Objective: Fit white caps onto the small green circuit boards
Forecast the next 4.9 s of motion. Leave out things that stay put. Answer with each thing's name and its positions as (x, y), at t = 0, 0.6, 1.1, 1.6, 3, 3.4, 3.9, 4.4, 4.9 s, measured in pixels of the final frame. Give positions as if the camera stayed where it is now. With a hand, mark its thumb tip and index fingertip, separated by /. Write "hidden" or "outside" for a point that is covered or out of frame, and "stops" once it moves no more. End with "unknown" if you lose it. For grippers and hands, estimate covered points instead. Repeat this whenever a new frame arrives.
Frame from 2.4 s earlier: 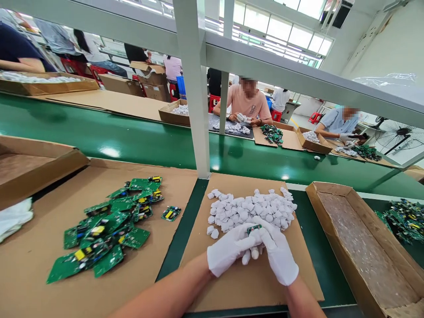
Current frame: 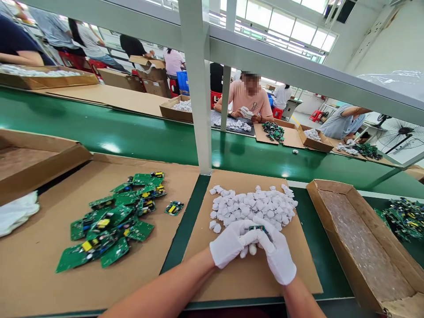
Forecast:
green circuit board with white cap: (258, 230) (257, 226) (254, 225) hidden hidden (169, 164) stops
small green circuit board: (174, 208) (174, 208) (174, 208) hidden (187, 212) (202, 214) (200, 214) (198, 215) (195, 210)
left hand: (264, 233)/(267, 244) (259, 228)/(260, 239) (262, 229)/(263, 231) (236, 164)/(232, 159) (191, 223)/(198, 205) (199, 208)/(216, 218) unknown
right hand: (259, 230)/(254, 216) (260, 229)/(255, 215) (280, 225)/(272, 208) (282, 223)/(280, 210) unknown

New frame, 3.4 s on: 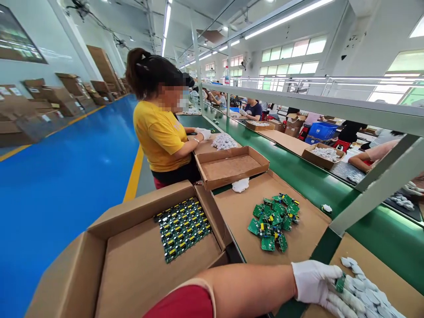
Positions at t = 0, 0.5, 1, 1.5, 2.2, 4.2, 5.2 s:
small green circuit board: (340, 284) (344, 287) (349, 290) (339, 282) (335, 274) hidden outside

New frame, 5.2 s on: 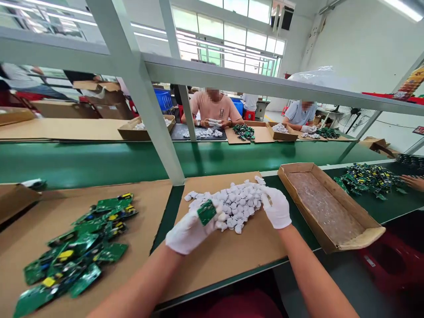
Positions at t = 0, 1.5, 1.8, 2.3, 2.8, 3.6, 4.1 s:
small green circuit board: (207, 212) (218, 209) (218, 211) (225, 210) (229, 215) (222, 209) (226, 207)
left hand: (195, 218)/(214, 206) (210, 203)/(226, 203) (212, 203)/(227, 204) (221, 204)/(231, 204) (228, 209)/(237, 205) (224, 207)/(231, 199) (224, 204)/(235, 200)
right hand: (265, 196)/(261, 188) (252, 202)/(255, 199) (260, 191)/(260, 196) (256, 249)/(254, 227) (261, 241)/(260, 220) (245, 223)/(245, 211) (239, 198)/(231, 206)

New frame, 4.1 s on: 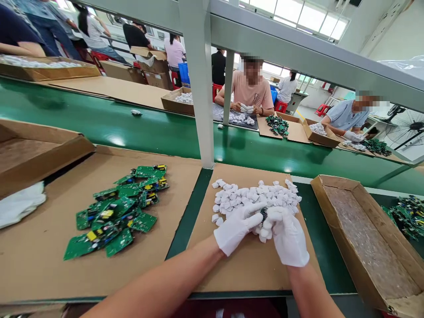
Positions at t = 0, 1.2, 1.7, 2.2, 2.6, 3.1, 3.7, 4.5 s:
small green circuit board: (263, 213) (261, 212) (255, 215) (253, 218) (253, 232) (207, 251) (206, 247) (256, 197)
left hand: (264, 211)/(272, 206) (256, 210)/(261, 209) (257, 215)/(263, 205) (254, 211)/(263, 207) (252, 230)/(256, 218) (198, 244)/(218, 245) (201, 243)/(215, 231) (252, 199)/(254, 189)

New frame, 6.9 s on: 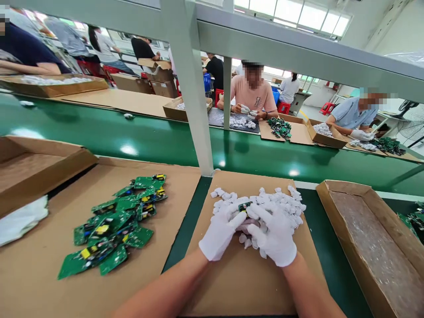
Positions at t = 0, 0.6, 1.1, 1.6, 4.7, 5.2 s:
small green circuit board: (245, 208) (243, 211) (253, 213) (256, 217) (252, 215) (253, 215)
white plastic cap: (252, 215) (248, 217) (252, 220) (256, 222) stops
right hand: (252, 219)/(249, 209) (250, 221)/(250, 202) (239, 221)/(239, 209) (250, 222)/(246, 213) unknown

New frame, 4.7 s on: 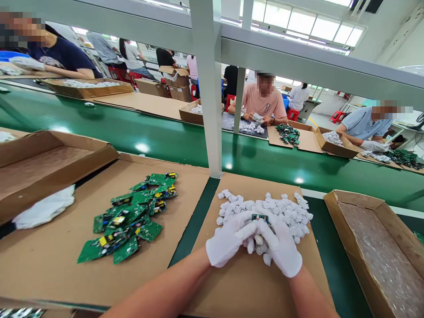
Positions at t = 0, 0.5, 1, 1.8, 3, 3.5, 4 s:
small green circuit board: (260, 219) (261, 219) (264, 220) hidden hidden (202, 157) (202, 157)
white plastic cap: (260, 226) (261, 228) (263, 224) hidden hidden (202, 155) (202, 155)
left hand: (263, 224)/(267, 231) (259, 221)/(262, 230) (262, 224)/(262, 227) (238, 173)/(236, 168) (170, 233)/(177, 209) (192, 153)/(189, 150) unknown

